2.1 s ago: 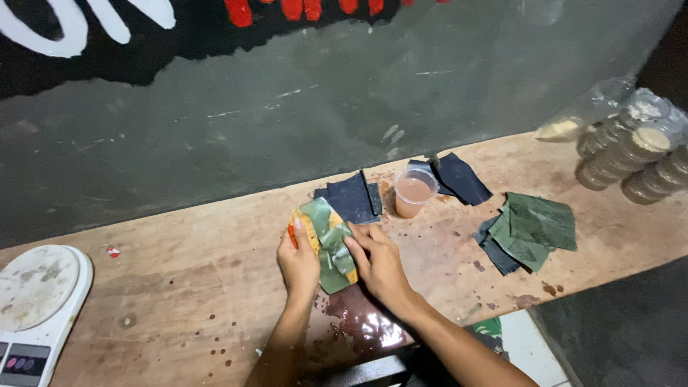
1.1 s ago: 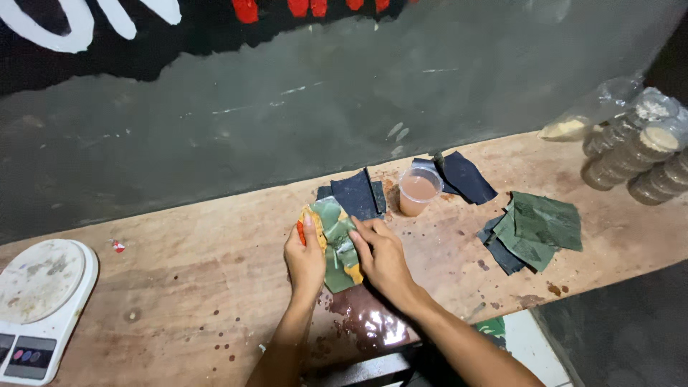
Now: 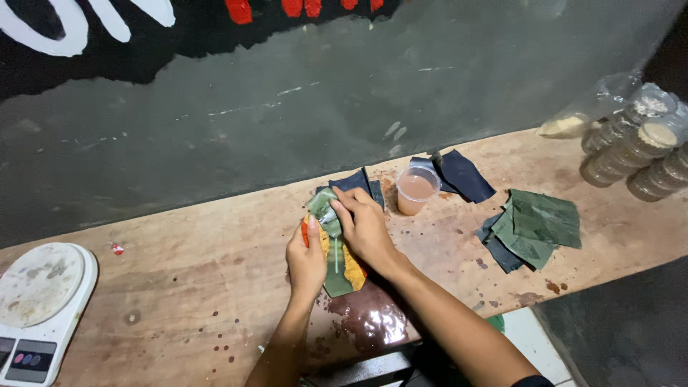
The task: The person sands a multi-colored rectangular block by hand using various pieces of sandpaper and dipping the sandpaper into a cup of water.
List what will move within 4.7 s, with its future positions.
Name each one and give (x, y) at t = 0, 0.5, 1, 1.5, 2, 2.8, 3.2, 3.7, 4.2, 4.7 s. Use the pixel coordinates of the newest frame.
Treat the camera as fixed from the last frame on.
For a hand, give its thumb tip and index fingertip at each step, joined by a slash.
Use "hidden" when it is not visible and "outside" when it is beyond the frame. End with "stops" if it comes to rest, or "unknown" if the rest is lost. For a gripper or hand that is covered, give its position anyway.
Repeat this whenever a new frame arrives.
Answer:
green, yellow and orange block: (334, 249) (329, 243) (328, 245) (333, 247) (331, 246) (332, 247) (336, 251) (327, 243) (333, 249) (323, 239)
folded green sandpaper piece: (325, 211) (341, 241) (330, 226) (332, 220) (346, 249) (344, 243) (329, 213) (346, 258) (326, 213) (346, 253)
left hand: (312, 219)/(322, 237) (299, 216)/(313, 233) (300, 214)/(313, 229) (311, 214)/(322, 232) (304, 214)/(317, 228) (307, 219)/(318, 237) (314, 221)/(322, 236) (298, 219)/(311, 228) (307, 217)/(318, 236) (295, 218)/(312, 228)
right hand: (334, 203)/(332, 187) (349, 233)/(346, 217) (339, 219)/(334, 204) (342, 214)/(339, 198) (355, 247)/(352, 228) (354, 243)/(351, 225) (339, 204)/(336, 191) (357, 255)/(353, 234) (334, 206)/(331, 192) (354, 248)/(349, 231)

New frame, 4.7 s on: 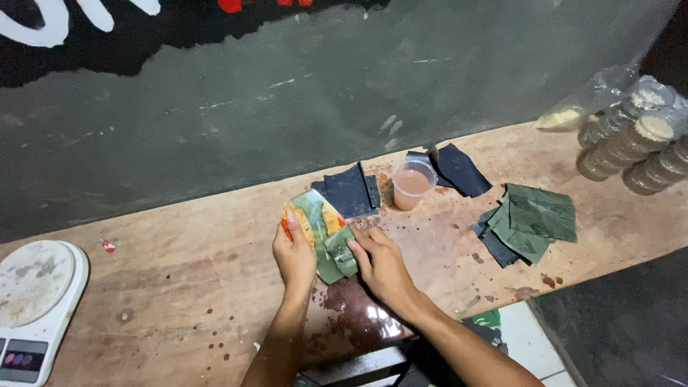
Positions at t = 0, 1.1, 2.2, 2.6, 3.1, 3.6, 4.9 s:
green, yellow and orange block: (319, 235) (329, 246) stops
folded green sandpaper piece: (342, 249) (322, 208) (349, 237) (353, 234) (349, 241) (350, 235) (328, 204)
left hand: (291, 214)/(307, 224) (305, 215)/(315, 235) (296, 218)/(311, 224) (299, 220)/(312, 224) (296, 220)/(310, 225) (297, 218)/(312, 228) (303, 214)/(316, 230)
right hand: (350, 244)/(345, 226) (330, 201)/(325, 188) (350, 249)/(368, 221) (346, 255)/(365, 236) (355, 293)/(350, 242) (371, 255)/(366, 244) (352, 220)/(329, 189)

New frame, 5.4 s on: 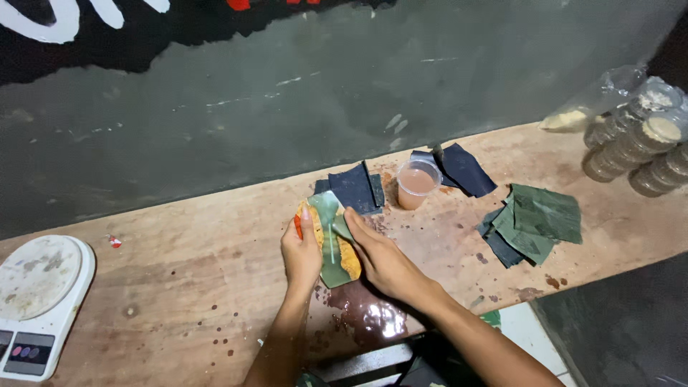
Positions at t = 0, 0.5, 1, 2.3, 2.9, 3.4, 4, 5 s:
folded green sandpaper piece: (343, 226) (340, 229) (328, 210) (329, 209) (328, 202) (333, 212) (347, 239) (344, 229)
right hand: (356, 245)/(343, 213) (346, 252)/(340, 220) (338, 228)/(333, 199) (337, 225)/(331, 201) (337, 221)/(333, 195) (342, 232)/(338, 205) (376, 265)/(353, 229) (346, 247)/(345, 221)

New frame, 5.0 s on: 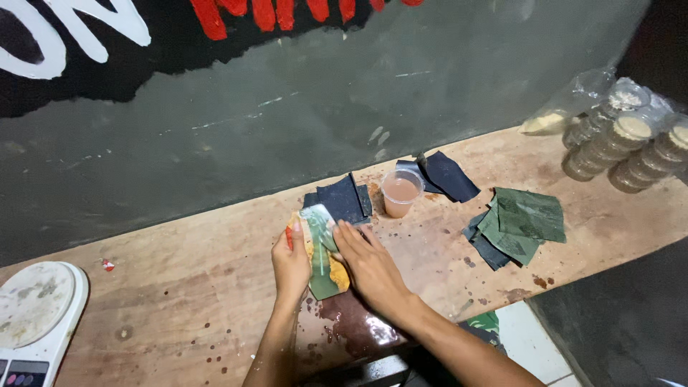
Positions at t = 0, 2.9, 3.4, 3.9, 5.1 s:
left hand: (296, 225)/(308, 239) (291, 220)/(305, 238) (290, 221)/(304, 239) (289, 223)/(303, 230) (282, 224)/(297, 225)

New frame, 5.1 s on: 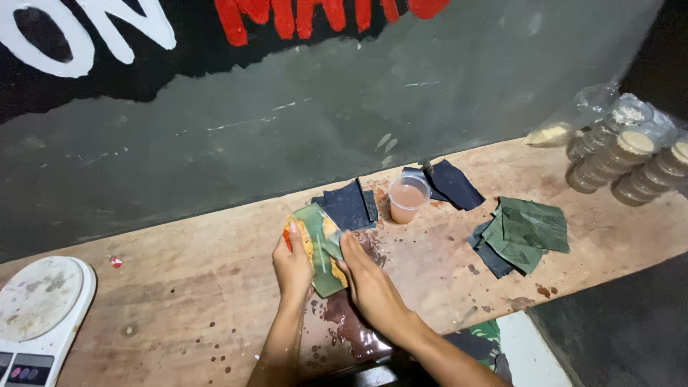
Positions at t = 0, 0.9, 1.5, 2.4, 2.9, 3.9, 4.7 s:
folded green sandpaper piece: (335, 247) (339, 259) (338, 261) (335, 254) (328, 225) (335, 252) (329, 231)
left hand: (290, 225)/(304, 226) (284, 226)/(302, 229) (285, 228)/(298, 229) (286, 224)/(302, 227) (305, 227)/(316, 233) (288, 225)/(300, 223) (304, 226)/(317, 237)
right hand: (345, 261)/(341, 232) (347, 281)/(343, 247) (343, 282)/(343, 251) (346, 274)/(339, 242) (348, 248)/(334, 214) (350, 277)/(340, 238) (332, 249)/(332, 220)

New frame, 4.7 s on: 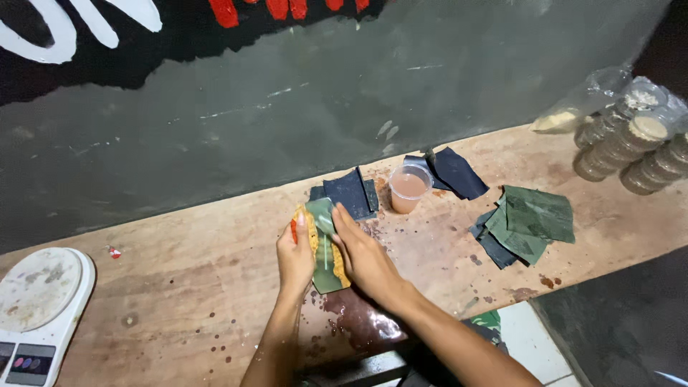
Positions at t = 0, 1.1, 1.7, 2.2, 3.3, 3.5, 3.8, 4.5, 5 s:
green, yellow and orange block: (324, 245) (327, 248) (311, 236) (321, 243) (323, 244) (327, 248) (316, 239) (325, 248) (318, 238)
folded green sandpaper piece: (328, 223) (327, 215) (338, 259) (326, 224) (330, 228) (323, 207) (331, 238) (320, 207) (339, 255)
left hand: (303, 218)/(316, 229) (305, 220)/(318, 218) (277, 219)/(294, 215) (295, 216)/(309, 221) (300, 218)/(312, 220) (304, 219)/(315, 217) (285, 219)/(301, 220) (303, 215)/(315, 230) (291, 216)/(306, 228)
right hand: (331, 241)/(331, 212) (345, 239)/(333, 204) (353, 289)/(344, 254) (329, 236)/(330, 208) (343, 244)/(334, 209) (338, 227)/(329, 196) (350, 264)/(332, 229) (327, 228)/(327, 200) (346, 279)/(344, 249)

